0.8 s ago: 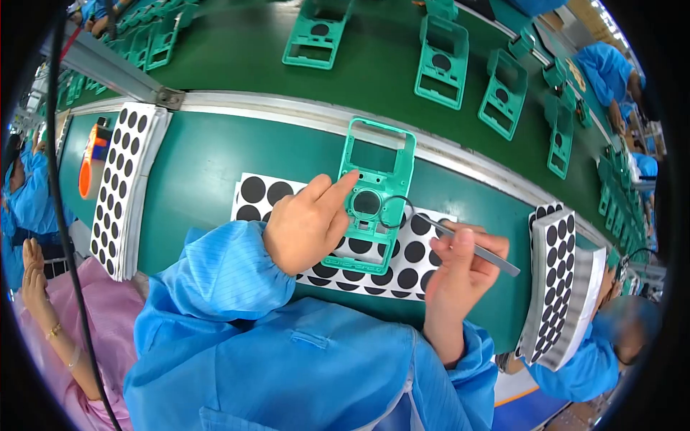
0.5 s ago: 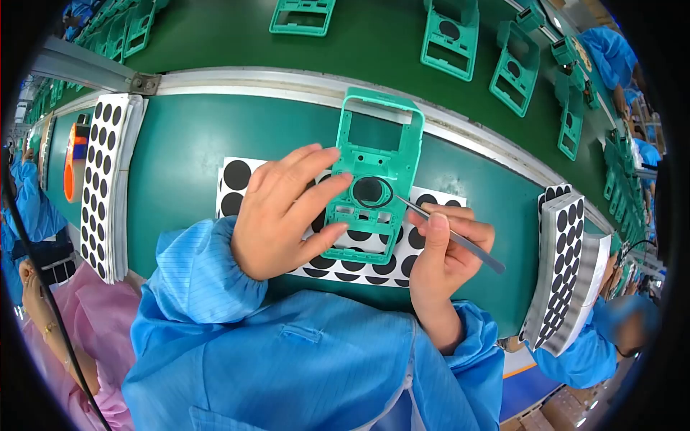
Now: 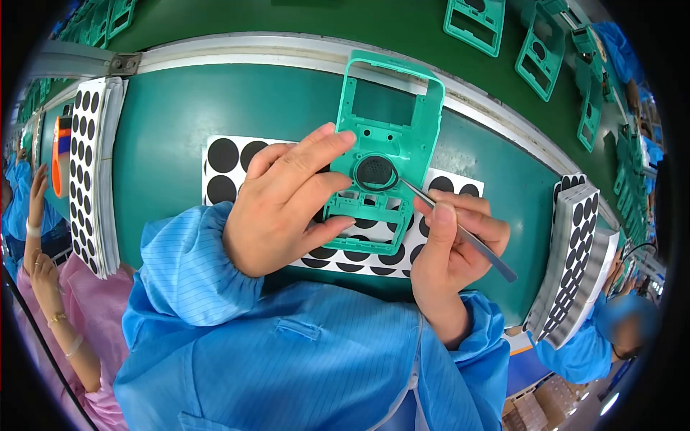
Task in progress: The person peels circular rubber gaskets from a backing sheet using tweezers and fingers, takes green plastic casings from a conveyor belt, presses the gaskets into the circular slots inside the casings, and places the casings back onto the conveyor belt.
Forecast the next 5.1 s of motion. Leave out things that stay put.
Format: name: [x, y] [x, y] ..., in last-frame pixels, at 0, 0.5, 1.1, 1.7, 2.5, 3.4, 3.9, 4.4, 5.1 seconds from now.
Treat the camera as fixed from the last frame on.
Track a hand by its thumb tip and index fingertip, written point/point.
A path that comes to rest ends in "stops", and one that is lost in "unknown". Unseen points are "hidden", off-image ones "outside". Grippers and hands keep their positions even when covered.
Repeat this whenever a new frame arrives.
metal tweezers: [460, 231] [455, 228] [452, 225] [444, 224] [437, 247] [510, 250] [504, 228] [510, 202] [504, 254]
green plastic casing: [382, 156] [380, 154] [378, 153] [376, 152] [378, 156] [377, 133] outside outside outside
black rubber ring gasket: [377, 173] [373, 172] [371, 171] [368, 169] [370, 171] [375, 145] outside outside outside
left hand: [336, 222]/[342, 186] [334, 221]/[337, 190] [332, 220]/[336, 189] [332, 220]/[338, 188] [341, 224]/[362, 170] [322, 197]/[372, 165] outside [374, 163]/[429, 136] [426, 289]/[459, 270]
right hand: [434, 214]/[466, 213] [429, 211]/[460, 210] [425, 205]/[454, 206] [412, 200]/[438, 204] [398, 218]/[426, 217] [487, 229]/[512, 232] [482, 210]/[495, 211] [503, 194]/[504, 192] [491, 253]/[499, 249]

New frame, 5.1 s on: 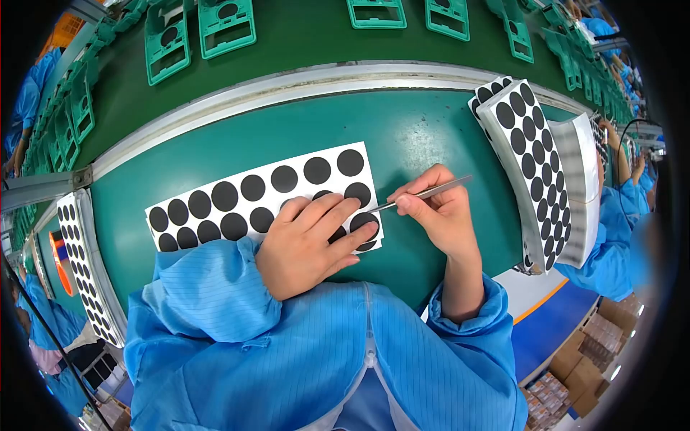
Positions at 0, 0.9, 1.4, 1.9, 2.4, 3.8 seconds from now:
metal tweezers: [420, 195] [423, 221] [458, 192] [301, 163] [303, 158] [295, 158]
black rubber ring gasket: [364, 227] [365, 229] [417, 213] [253, 197] [257, 196] [241, 192]
green plastic casing: [82, 106] [82, 106] [82, 106] [80, 92] [126, 52] [93, 76]
green plastic casing: hidden hidden [69, 134] [69, 134] [69, 134] [180, 187]
left hand: [351, 261]/[371, 230] [349, 247]/[364, 217] [341, 263]/[359, 227] [110, 94]/[89, 82] [127, 44]/[111, 40] [219, 224]/[166, 164]
right hand: [403, 200]/[412, 193] [397, 226]/[403, 226] [482, 181]/[480, 178] [302, 147]/[310, 158] [298, 145]/[307, 155] [302, 139]/[307, 152]

